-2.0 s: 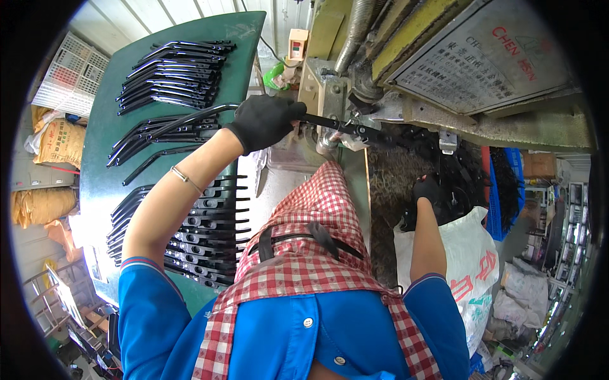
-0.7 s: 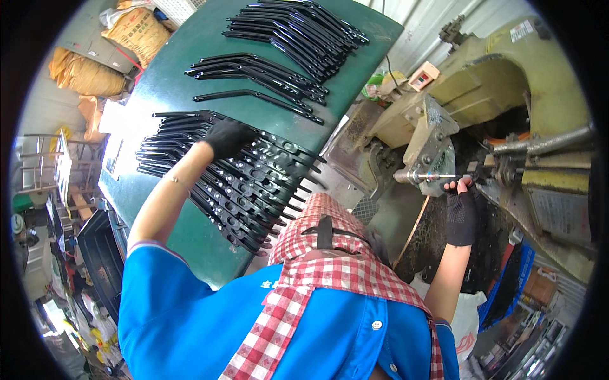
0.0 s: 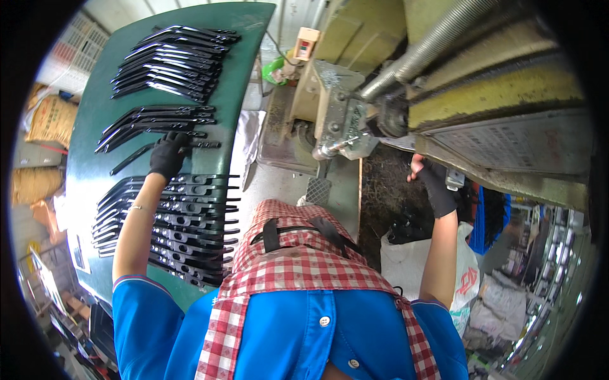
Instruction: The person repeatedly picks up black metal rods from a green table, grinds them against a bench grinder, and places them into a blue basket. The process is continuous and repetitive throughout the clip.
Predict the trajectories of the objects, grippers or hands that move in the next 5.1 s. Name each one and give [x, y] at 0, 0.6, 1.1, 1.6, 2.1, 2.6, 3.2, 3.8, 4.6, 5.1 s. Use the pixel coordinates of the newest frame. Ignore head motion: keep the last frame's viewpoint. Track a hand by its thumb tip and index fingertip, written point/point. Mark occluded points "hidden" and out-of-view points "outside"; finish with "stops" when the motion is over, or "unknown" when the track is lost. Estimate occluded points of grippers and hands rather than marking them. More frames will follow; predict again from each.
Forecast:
bent black metal rod: [164, 144] [178, 135] [240, 157] [233, 146] [250, 136] [262, 113] [259, 107] [259, 115] [162, 177] hidden
black wiper arm head: hidden hidden [393, 178] [378, 178] [384, 157] [383, 149] [378, 147] [382, 130] [220, 178] hidden
left hand: [182, 152]/[185, 139] [195, 136]/[205, 123] [292, 170]/[283, 155] [294, 168]/[283, 156] [310, 152]/[298, 140] [316, 135]/[312, 124] [307, 131]/[304, 123] [312, 136]/[330, 129] [165, 144]/[164, 122] [172, 137]/[167, 110]
right hand: [410, 170]/[413, 172] [416, 223]/[418, 215] [393, 188]/[400, 170] [360, 192]/[371, 177] [368, 169]/[381, 146] [365, 163]/[373, 141] [340, 195]/[345, 189] [349, 133]/[356, 130] [367, 134]/[369, 126] [389, 165]/[392, 160]

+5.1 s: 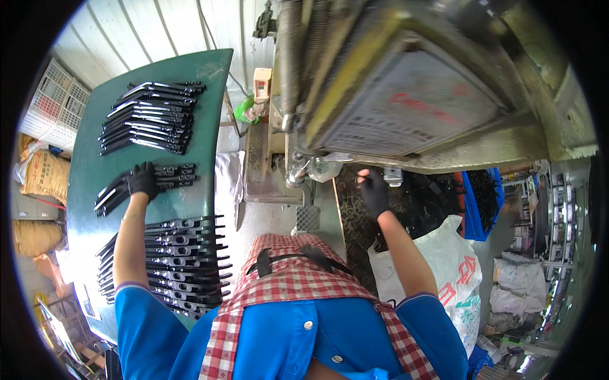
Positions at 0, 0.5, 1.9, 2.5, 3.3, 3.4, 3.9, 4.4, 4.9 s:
bunch of bent black rods: [145, 181] [143, 193] [137, 206] [137, 206] hidden hidden hidden hidden hidden
bent black metal rod: hidden hidden [152, 174] [229, 211] [226, 170] [225, 167] [221, 160] [211, 160] [209, 170]
black wiper arm head: hidden hidden [393, 186] [372, 192] [342, 162] [341, 162] [338, 161] [320, 169] [339, 167]
left hand: [158, 190]/[149, 166] [151, 203]/[143, 178] [179, 173]/[175, 162] [282, 212]/[263, 205] [279, 170]/[262, 165] [277, 170]/[261, 164] [277, 166]/[266, 158] [262, 169]/[256, 158] [258, 172]/[271, 162]
right hand: [359, 177]/[362, 171] [434, 187]/[440, 179] [426, 175]/[416, 180] [418, 174]/[408, 187] [356, 154]/[352, 147] [353, 154]/[348, 153] [342, 163]/[330, 165] [325, 159]/[326, 159] [320, 155]/[327, 150]

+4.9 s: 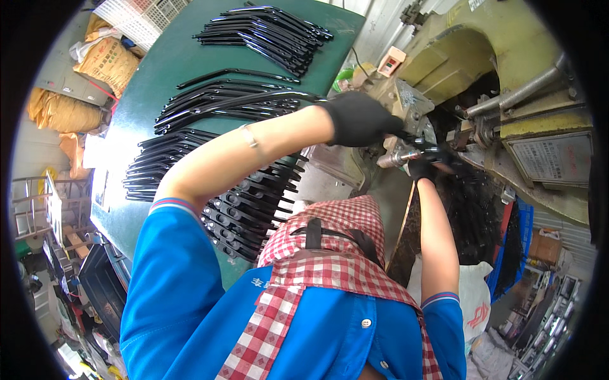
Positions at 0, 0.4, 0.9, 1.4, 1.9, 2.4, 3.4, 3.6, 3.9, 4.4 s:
bent black metal rod: [333, 108] [215, 144] [212, 147] [229, 141] [229, 141] [229, 141] [229, 141] [229, 141] [229, 141] hidden
bent black metal rod: hidden hidden hidden [208, 121] [208, 121] [231, 111] [328, 171] [329, 177] [332, 185] [336, 122]
black wiper arm head: [442, 159] [291, 150] [280, 151] [287, 148] [287, 148] [287, 148] [287, 148] [287, 148] [287, 148] hidden
black wiper arm head: hidden hidden hidden hidden hidden hidden [433, 189] [431, 187] [433, 186] [431, 160]
left hand: [367, 133]/[380, 129] [237, 144]/[241, 140] [236, 142]/[233, 137] [216, 130]/[217, 120] [212, 126]/[215, 114] [244, 116]/[258, 106] [377, 181]/[360, 177] [379, 184]/[360, 184] [384, 187]/[367, 189] [391, 139]/[375, 134]
right hand: [398, 146]/[404, 144] [399, 148]/[403, 147] [396, 149]/[401, 147] [420, 146]/[421, 144] [414, 140]/[408, 140] [442, 184]/[448, 181] [471, 185]/[463, 190] [469, 178]/[461, 185] [469, 169]/[463, 182] [445, 155]/[445, 144]

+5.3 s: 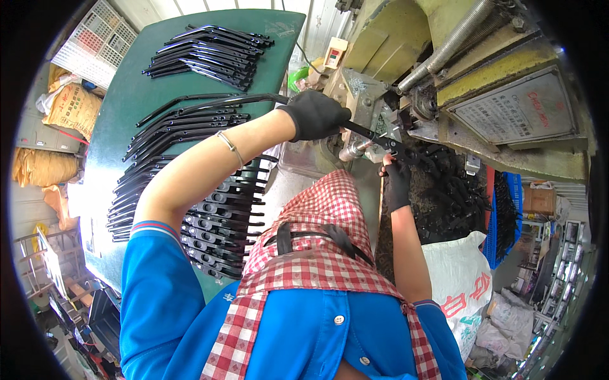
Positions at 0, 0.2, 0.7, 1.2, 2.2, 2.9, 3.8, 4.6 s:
bent black metal rod: [300, 107] [300, 107] [286, 116] [192, 159] [192, 159] hidden hidden hidden
bent black metal rod: hidden hidden hidden hidden [201, 113] [296, 165] [275, 145] [292, 112]
black wiper arm head: [402, 150] [399, 151] [407, 142] [248, 159] [248, 159] hidden hidden hidden
black wiper arm head: hidden hidden hidden hidden hidden [422, 172] [398, 182] [414, 153]
left hand: [338, 131]/[336, 121] [337, 133]/[333, 123] [327, 137]/[330, 129] [191, 172]/[190, 166] [217, 120]/[224, 108] [345, 173]/[331, 166] [319, 164]/[302, 151] [340, 133]/[326, 120]
right hand: [385, 158]/[387, 159] [380, 150]/[383, 151] [368, 145]/[377, 139] [393, 132]/[391, 132] [448, 188]/[453, 185] [452, 179]/[440, 176] [390, 187]/[404, 174] [399, 165]/[408, 149]

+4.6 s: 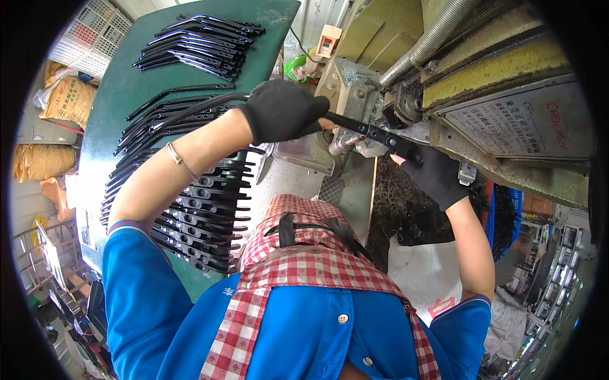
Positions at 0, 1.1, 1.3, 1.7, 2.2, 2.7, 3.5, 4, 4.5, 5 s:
bent black metal rod: [276, 104] [290, 90] [287, 91] [296, 95] [176, 158] [192, 151] hidden hidden hidden hidden
bent black metal rod: hidden hidden hidden hidden hidden [179, 129] [188, 123] [282, 153] [269, 149] [271, 137]
black wiper arm head: [407, 149] [391, 148] [388, 149] [398, 126] [239, 154] hidden hidden hidden hidden hidden
black wiper arm head: hidden hidden hidden hidden hidden hidden [439, 189] [419, 178] [414, 172] [393, 168]
left hand: [325, 127]/[311, 114] [327, 120]/[322, 111] [324, 123]/[319, 112] [342, 128]/[359, 120] [191, 158]/[194, 146] [190, 139]/[193, 125] [206, 125]/[215, 114] [333, 170]/[323, 157] [323, 160]/[312, 150] [322, 157]/[305, 145]
right hand: [391, 162]/[402, 145] [373, 179]/[383, 171] [356, 179]/[359, 175] [365, 137]/[372, 134] [371, 131]/[374, 132] [374, 131]/[380, 119] [447, 186]/[444, 180] [434, 184]/[432, 163] [433, 175]/[428, 162] [406, 159]/[389, 165]

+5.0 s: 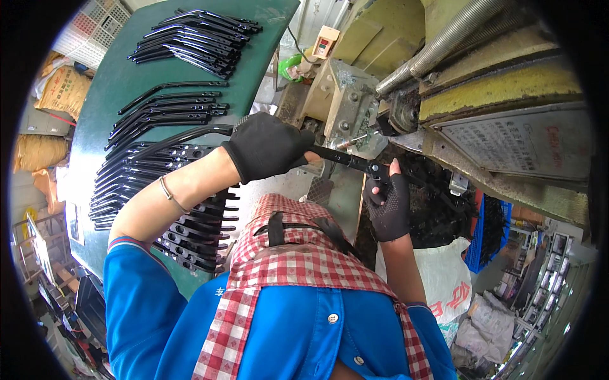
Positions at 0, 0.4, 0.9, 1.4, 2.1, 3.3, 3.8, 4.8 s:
bent black metal rod: [262, 138] [273, 134] [280, 104] [278, 106] [274, 103] [149, 206] [137, 216] hidden
black wiper arm head: [383, 173] [382, 170] [388, 152] [391, 143] [382, 151] [230, 213] [201, 253] hidden
left hand: [313, 160]/[296, 147] [324, 156]/[306, 142] [334, 132]/[319, 118] [335, 130]/[319, 119] [314, 130]/[312, 119] [164, 197]/[165, 193] [141, 197]/[143, 193] [162, 119]/[170, 109]
right hand: [397, 164]/[380, 170] [400, 160]/[384, 162] [402, 147]/[392, 151] [406, 140]/[394, 134] [370, 144]/[373, 140] [363, 135]/[369, 132] [377, 127]/[379, 128] [420, 210]/[422, 199]

